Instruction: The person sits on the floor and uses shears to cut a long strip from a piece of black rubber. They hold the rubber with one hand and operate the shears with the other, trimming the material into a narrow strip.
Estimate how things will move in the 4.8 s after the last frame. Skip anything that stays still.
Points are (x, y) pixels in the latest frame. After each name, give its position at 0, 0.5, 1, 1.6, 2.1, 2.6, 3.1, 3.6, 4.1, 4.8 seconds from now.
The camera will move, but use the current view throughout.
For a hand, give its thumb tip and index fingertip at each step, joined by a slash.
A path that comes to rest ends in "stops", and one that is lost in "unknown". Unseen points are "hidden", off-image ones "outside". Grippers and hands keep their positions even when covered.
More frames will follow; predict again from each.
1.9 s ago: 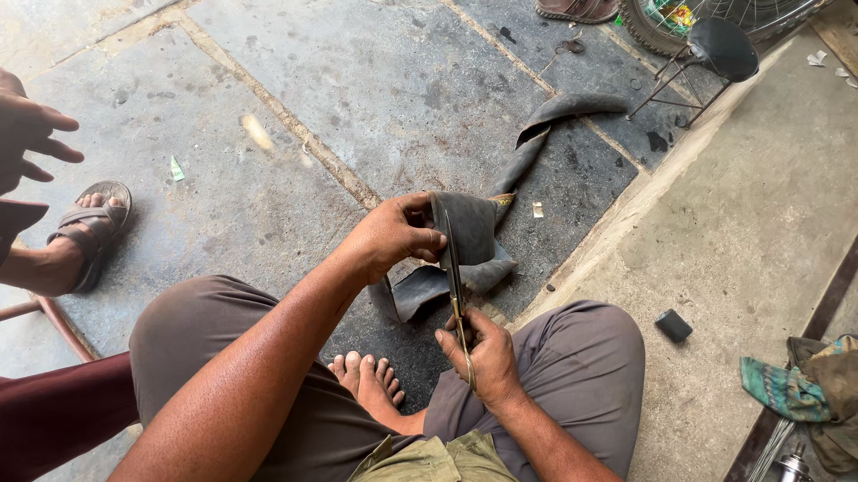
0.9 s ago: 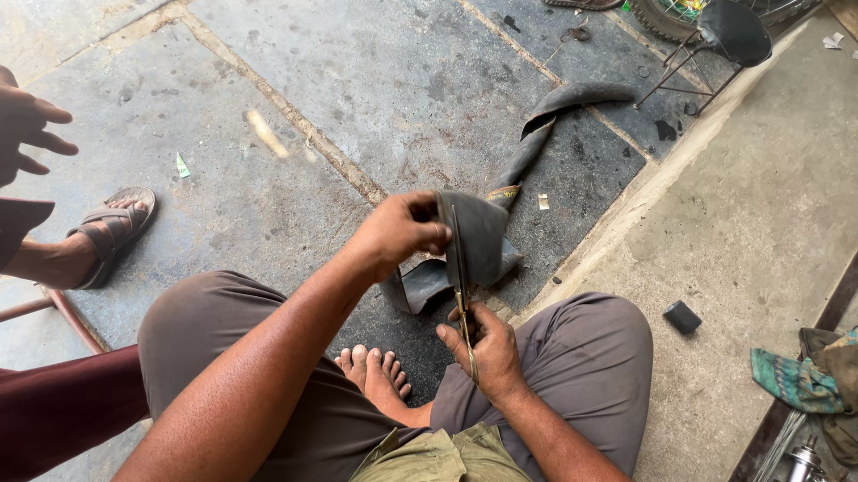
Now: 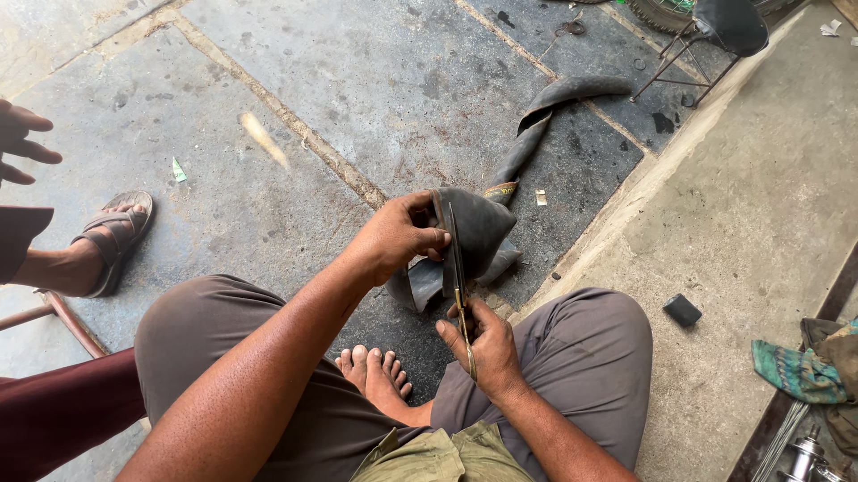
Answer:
left hand: (446, 241)/(450, 211) (438, 231)/(447, 209) (440, 221)/(446, 206) (432, 232)/(440, 195) (435, 236)/(443, 209) (433, 223)/(438, 197) (438, 239)/(438, 202) (441, 240)/(446, 207) (438, 236)/(437, 199) (443, 243)/(441, 200)

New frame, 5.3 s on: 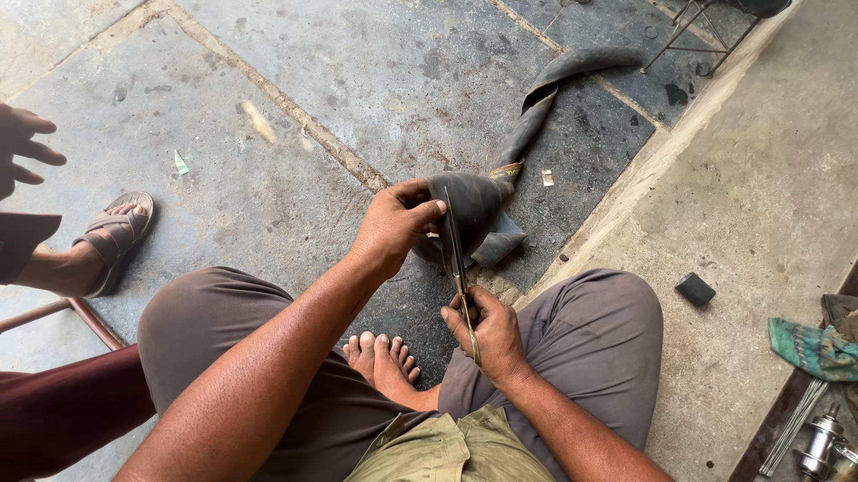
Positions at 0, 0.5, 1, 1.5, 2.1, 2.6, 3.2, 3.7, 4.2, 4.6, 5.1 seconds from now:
left hand: (441, 207)/(444, 187) (448, 223)/(446, 178) (441, 222)/(439, 187) (441, 207)/(445, 185) (446, 222)/(445, 179) (448, 224)/(450, 189) (445, 223)/(447, 185) (444, 210)/(448, 189) (448, 223)/(448, 180) (445, 212)/(450, 178) (445, 221)/(443, 178)

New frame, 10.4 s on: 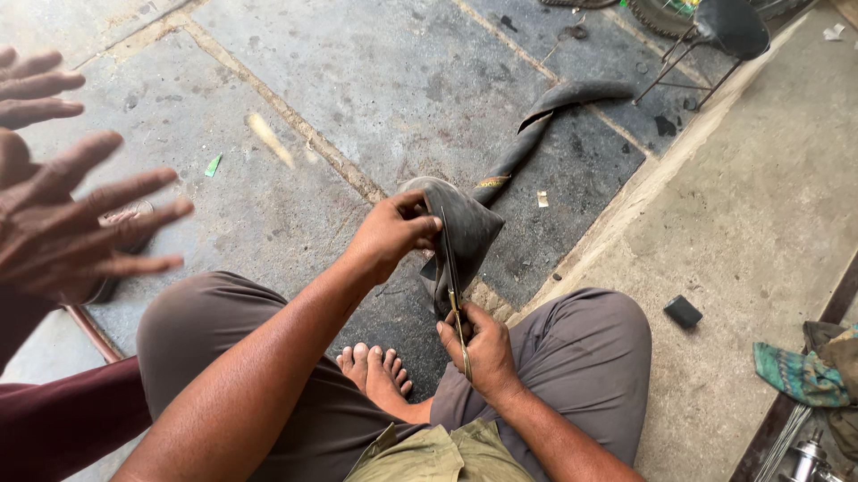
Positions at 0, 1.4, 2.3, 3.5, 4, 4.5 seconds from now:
metal shears with brass handles: (452, 289) (455, 282) (471, 283) (460, 287) (457, 289) (463, 287)
long black rubber inner tube piece: (466, 230) (466, 215) (482, 201) (471, 210) (465, 201) (474, 206)
left hand: (435, 224)/(435, 198) (445, 236)/(437, 181) (464, 231)/(469, 180) (445, 219)/(449, 197) (439, 218)/(433, 168) (449, 227)/(445, 179)
right hand: (440, 326)/(450, 326) (439, 320)/(450, 316) (447, 317)/(460, 308) (438, 320)/(451, 315) stops

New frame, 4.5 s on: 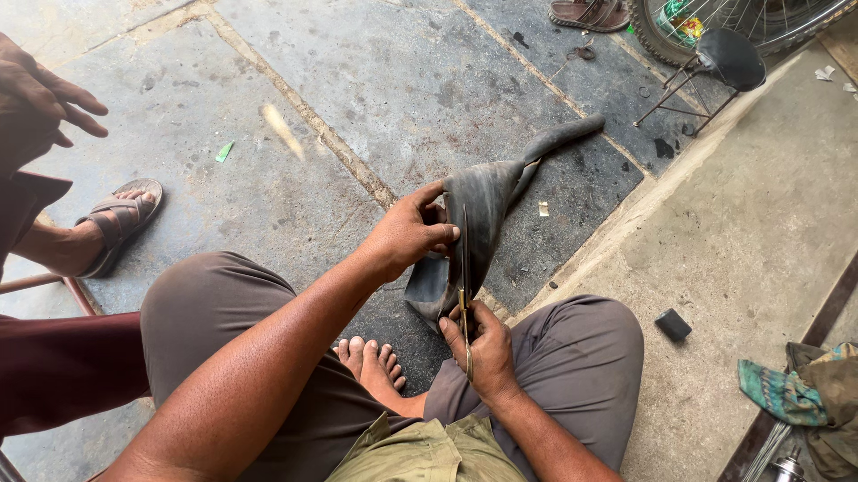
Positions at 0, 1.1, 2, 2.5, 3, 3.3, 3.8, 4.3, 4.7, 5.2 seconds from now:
metal shears with brass handles: (464, 291) (458, 294) (462, 291) (458, 290) (464, 291) (466, 294) (454, 299) (447, 301) (459, 296) (469, 292)
long black rubber inner tube piece: (481, 212) (478, 217) (486, 223) (480, 214) (485, 218) (499, 205) (481, 249) (475, 242) (474, 209) (489, 222)
left hand: (455, 231)/(454, 183) (449, 220)/(452, 187) (453, 234)/(457, 197) (450, 228)/(451, 188) (458, 242)/(456, 190) (450, 250)/(448, 173) (441, 231)/(440, 214) (445, 199)/(452, 226) (445, 210)/(453, 184) (460, 237)/(462, 193)
right hand: (441, 321)/(453, 320) (440, 325)/(452, 325) (437, 323)/(453, 318) (440, 321)/(452, 321) (438, 320)/(451, 317) (437, 320)/(456, 316) (431, 328)/(444, 326) (427, 335)/(441, 331) (436, 328)/(448, 327) (442, 321)/(456, 316)

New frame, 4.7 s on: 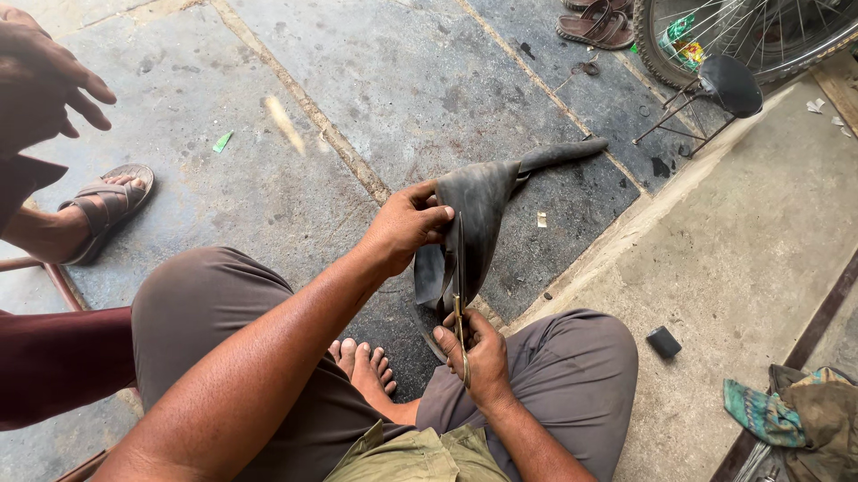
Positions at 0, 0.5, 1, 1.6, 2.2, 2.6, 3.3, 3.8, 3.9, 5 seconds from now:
long black rubber inner tube piece: (479, 212) (493, 225) (487, 219) (494, 227) (502, 235) (495, 223) (503, 222) (499, 226) stops
left hand: (450, 211)/(458, 185) (463, 239)/(467, 195) (456, 233)/(460, 194) (464, 244)/(467, 198) (467, 247)/(473, 200) (468, 228)/(469, 193) (468, 240)/(473, 187) (463, 232)/(474, 202) (462, 226)/(471, 203) (466, 242)/(474, 197)
right hand: (434, 328)/(445, 328) (441, 322)/(454, 317) (441, 324)/(452, 325) (443, 321)/(454, 322) (441, 324)/(456, 321) (445, 323)/(456, 323) (446, 323)/(458, 318) stops

